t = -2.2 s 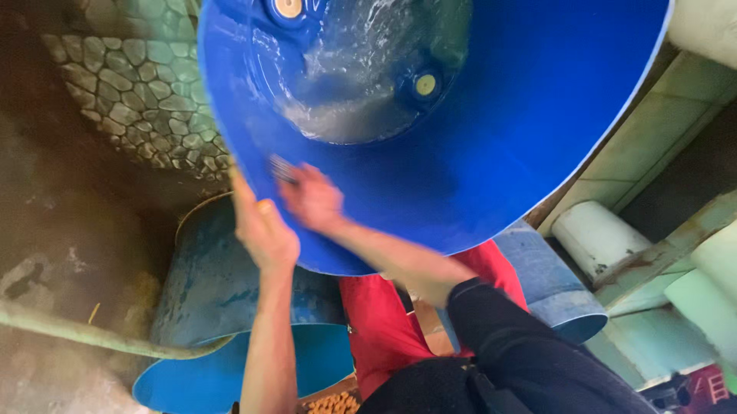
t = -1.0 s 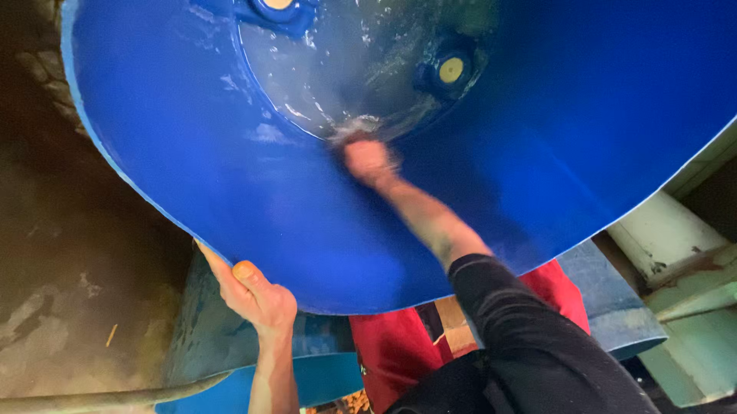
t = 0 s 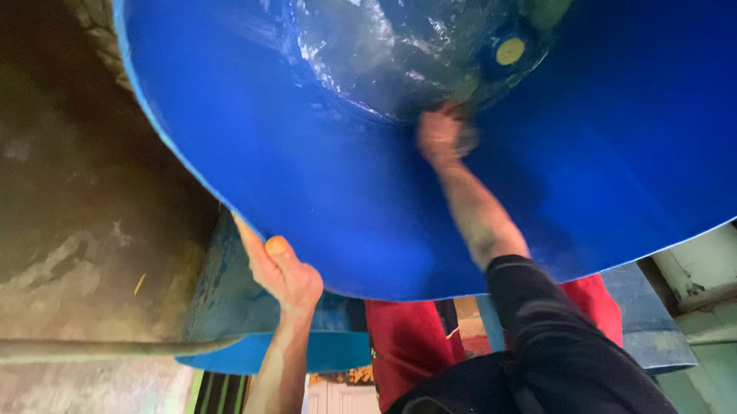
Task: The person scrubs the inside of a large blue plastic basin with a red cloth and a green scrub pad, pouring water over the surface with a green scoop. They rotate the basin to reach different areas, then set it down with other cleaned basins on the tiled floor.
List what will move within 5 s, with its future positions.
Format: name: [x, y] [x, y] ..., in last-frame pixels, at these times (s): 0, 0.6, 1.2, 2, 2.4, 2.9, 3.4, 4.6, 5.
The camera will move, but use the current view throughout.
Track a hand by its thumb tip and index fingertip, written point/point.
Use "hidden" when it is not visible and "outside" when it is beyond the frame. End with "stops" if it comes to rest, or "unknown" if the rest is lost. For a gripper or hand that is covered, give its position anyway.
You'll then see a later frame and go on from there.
large dark blue plastic basin: [420, 121] [463, 115] [487, 130] [474, 117] [507, 45] [484, 127] [498, 102] [495, 116] [526, 98]
green scrub pad: [456, 132] [404, 157] [345, 187] [386, 189] [447, 165] [697, 126] outside [520, 156] outside
left hand: [275, 240]/[236, 204] [273, 218]/[250, 175] [266, 210]/[246, 169] [284, 237]/[261, 195] [319, 249]/[309, 227] [229, 209]/[188, 172] [210, 201]/[175, 163] [208, 200]/[163, 171] [232, 213]/[195, 176]
right hand: [418, 108]/[424, 101] [386, 134]/[392, 120] [355, 204]/[361, 187] [406, 180]/[408, 160] [426, 164]/[432, 142] [587, 159]/[592, 127] [632, 25]/outside [470, 152]/[478, 134] outside

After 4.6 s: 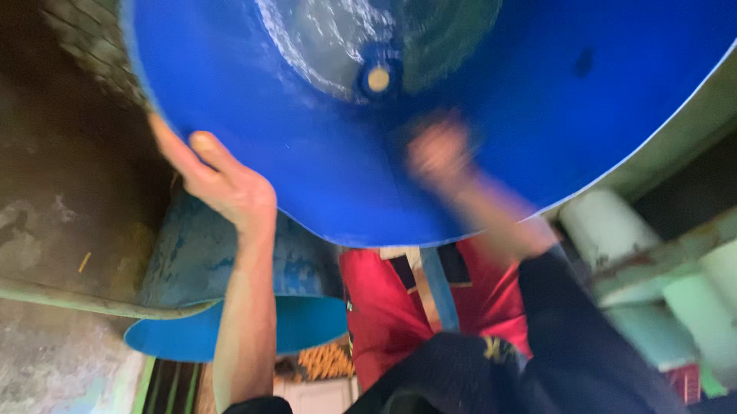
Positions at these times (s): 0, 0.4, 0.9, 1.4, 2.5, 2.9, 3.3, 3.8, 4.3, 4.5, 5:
large dark blue plastic basin: [403, 92] [419, 79] [412, 36] [457, 43] [445, 26] [433, 31] [430, 37] [427, 37] [458, 37] [457, 46] [486, 40]
green scrub pad: [438, 138] [663, 36] [549, 133] [301, 141] [484, 76] [457, 89] [482, 69] [504, 53] outside [479, 170] outside
left hand: [200, 139]/[161, 119] [217, 152]/[186, 125] [250, 176]/[220, 145] [224, 85]/[193, 40] [203, 107]/[173, 71] [204, 105]/[179, 62] [207, 103]/[178, 67] [208, 103]/[184, 62] [225, 82]/[198, 30] [228, 81]/[197, 30] [239, 79]/[213, 26]
right hand: [401, 134]/[408, 121] [580, 96]/[590, 74] [504, 141]/[509, 121] [331, 160]/[330, 135] [453, 63]/[456, 52] [434, 83]/[437, 82] [448, 71]/[455, 67] [463, 54]/[469, 43] [654, 33]/[673, 12] [433, 170]/[443, 158] [616, 23]/outside

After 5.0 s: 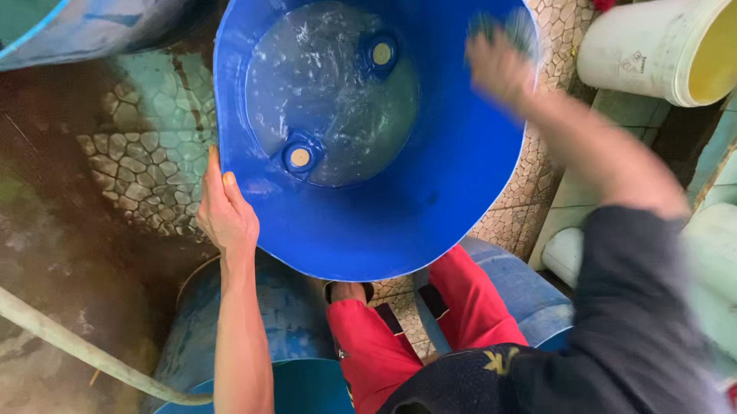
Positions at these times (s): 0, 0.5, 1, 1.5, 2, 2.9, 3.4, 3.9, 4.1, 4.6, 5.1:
large dark blue plastic basin: [368, 127] [365, 123] [351, 128] [317, 127] [340, 147] [306, 126] [315, 116] [330, 103] [359, 116] [432, 175] [384, 172]
green scrub pad: [507, 37] [449, 148] [335, 208] [352, 195] [452, 139] hidden hidden hidden hidden hidden hidden
left hand: [229, 172]/[214, 147] [225, 166]/[208, 143] [220, 170]/[202, 153] [194, 187]/[172, 162] [388, 265]/[367, 235] [372, 239]/[365, 233] [339, 242]/[335, 236] [367, 241]/[365, 238] [435, 249]/[426, 250] [455, 189]/[436, 171] [234, 219]/[244, 240]
right hand: [462, 108]/[460, 82] [402, 155]/[402, 123] [341, 201]/[322, 196] [337, 190]/[344, 182] [454, 138]/[454, 130] [602, 161]/[606, 138] [393, 249]/[381, 220] [428, 219]/[423, 207] [488, 192]/[475, 189] [539, 177]/[563, 165] [506, 180]/[515, 187]

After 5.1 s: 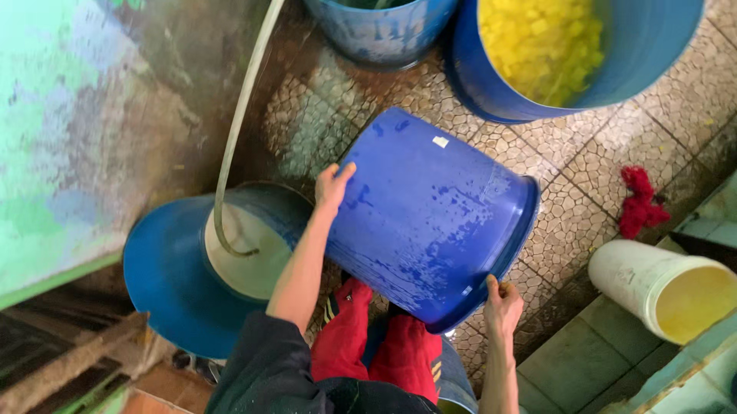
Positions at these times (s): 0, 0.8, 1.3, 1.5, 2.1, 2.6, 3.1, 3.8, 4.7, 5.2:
large dark blue plastic basin: [428, 219] [462, 232] [361, 160] [332, 141] [255, 90] [300, 241] stops
blue tub of yellowish liquid: [451, 380] [451, 380] [451, 380] [451, 380] [451, 380] [451, 380] [451, 380] [451, 380] outside outside
left hand: [356, 161]/[346, 177] [370, 181]/[370, 181] [383, 188]/[369, 186] [386, 196]/[375, 195] [329, 193]/[324, 178] [264, 255]/[246, 256] [307, 263]/[302, 265] [311, 251]/[288, 256] outside outside
right hand: [491, 276]/[492, 290] [566, 285]/[575, 299] [474, 222]/[469, 230] [445, 201]/[442, 205] [367, 145]/[370, 150] [375, 167]/[379, 173] [373, 226]/[375, 222] [386, 288]/[384, 281] [382, 368]/[375, 357] [366, 380]/[369, 372]

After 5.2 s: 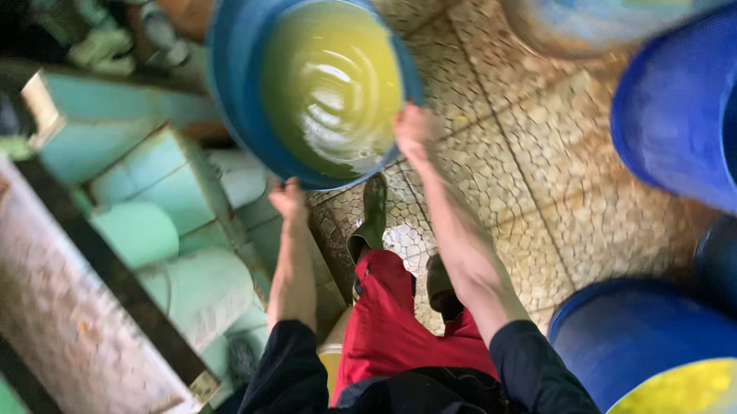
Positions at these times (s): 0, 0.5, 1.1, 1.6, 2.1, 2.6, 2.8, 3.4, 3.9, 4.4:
blue tub of yellowish liquid: [313, 90] [338, 101] [328, 130] [322, 142] [333, 146] [394, 184] [433, 204] [547, 215] [586, 188] [586, 188]
white plastic bucket: [333, 351] [333, 351] [333, 351] [333, 351] [333, 351] [333, 351] [333, 351] [333, 351] [333, 351] [343, 374]
left hand: [289, 160]/[288, 158] [303, 167]/[278, 162] [258, 33]/[255, 35] [265, 54]/[255, 45] [290, 54]/[283, 45] [360, 104]/[357, 99] [391, 155]/[387, 147] [527, 215]/[507, 196] [520, 287]/[517, 261] [442, 356]/[456, 340]
right hand: [390, 103]/[395, 111] [423, 121]/[432, 133] [416, 153]/[427, 159] [392, 205]/[386, 223] [414, 206]/[421, 211] [510, 247]/[522, 261] [576, 279]/[591, 300] [736, 374]/outside [404, 337]/[403, 342] outside/[356, 409]

